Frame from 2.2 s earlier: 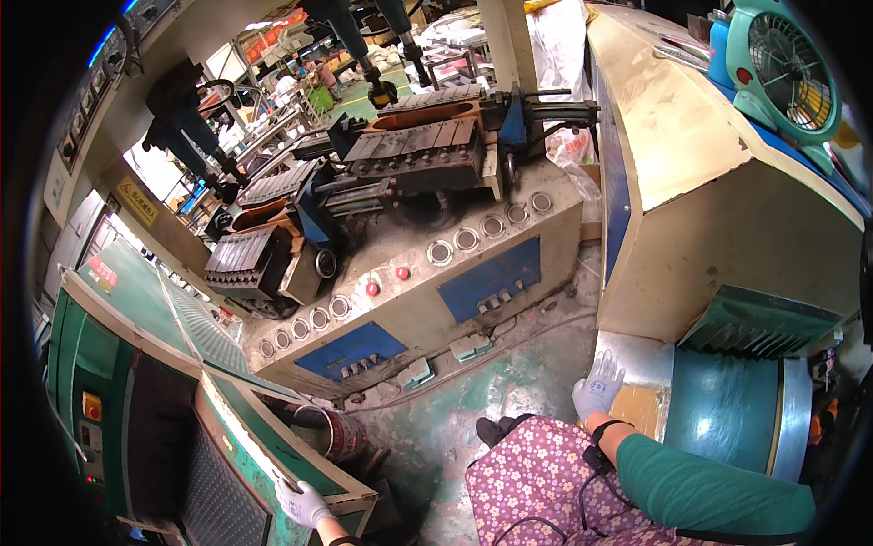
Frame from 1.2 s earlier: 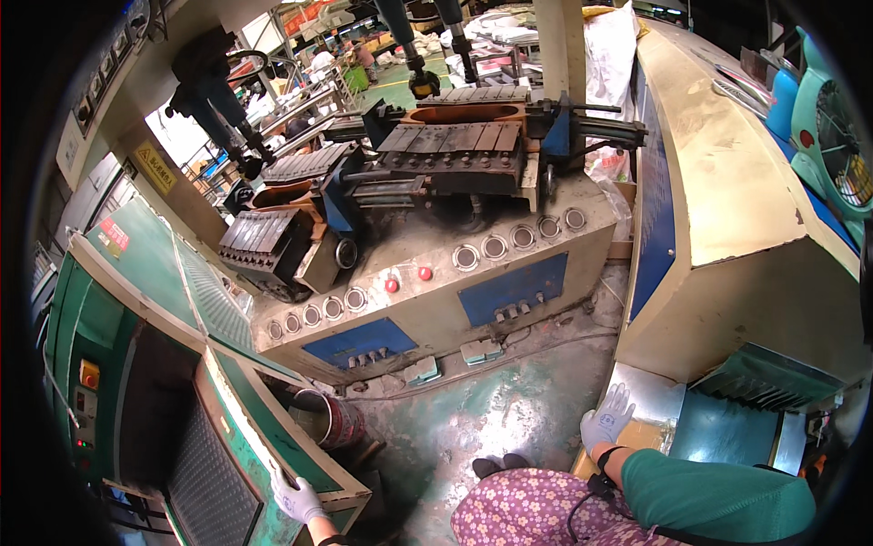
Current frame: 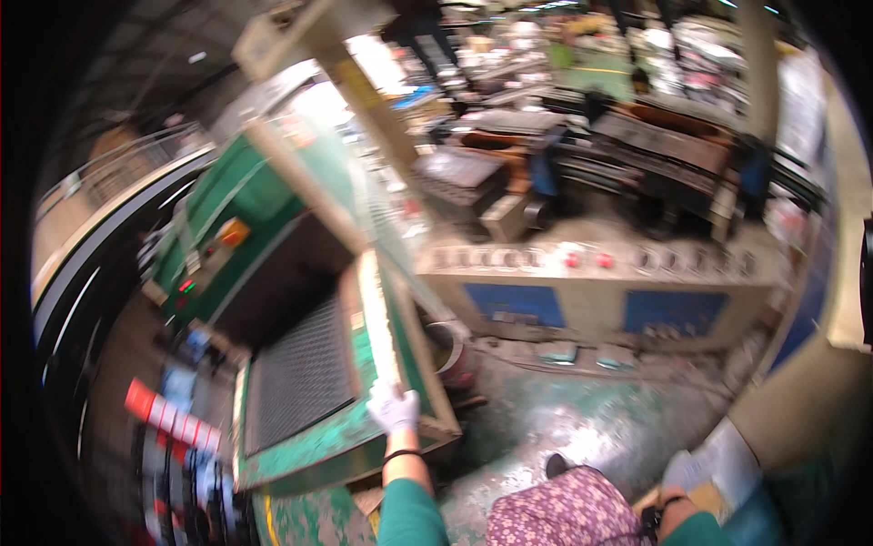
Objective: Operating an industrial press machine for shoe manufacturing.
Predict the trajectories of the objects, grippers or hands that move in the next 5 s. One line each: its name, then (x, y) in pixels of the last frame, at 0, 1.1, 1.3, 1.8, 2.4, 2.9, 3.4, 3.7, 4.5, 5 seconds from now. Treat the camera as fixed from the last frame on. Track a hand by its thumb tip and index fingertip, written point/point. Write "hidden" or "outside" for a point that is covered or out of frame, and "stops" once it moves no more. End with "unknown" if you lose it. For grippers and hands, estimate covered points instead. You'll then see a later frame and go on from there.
right hand: (683, 461)/(707, 444) (690, 453)/(718, 430) stops

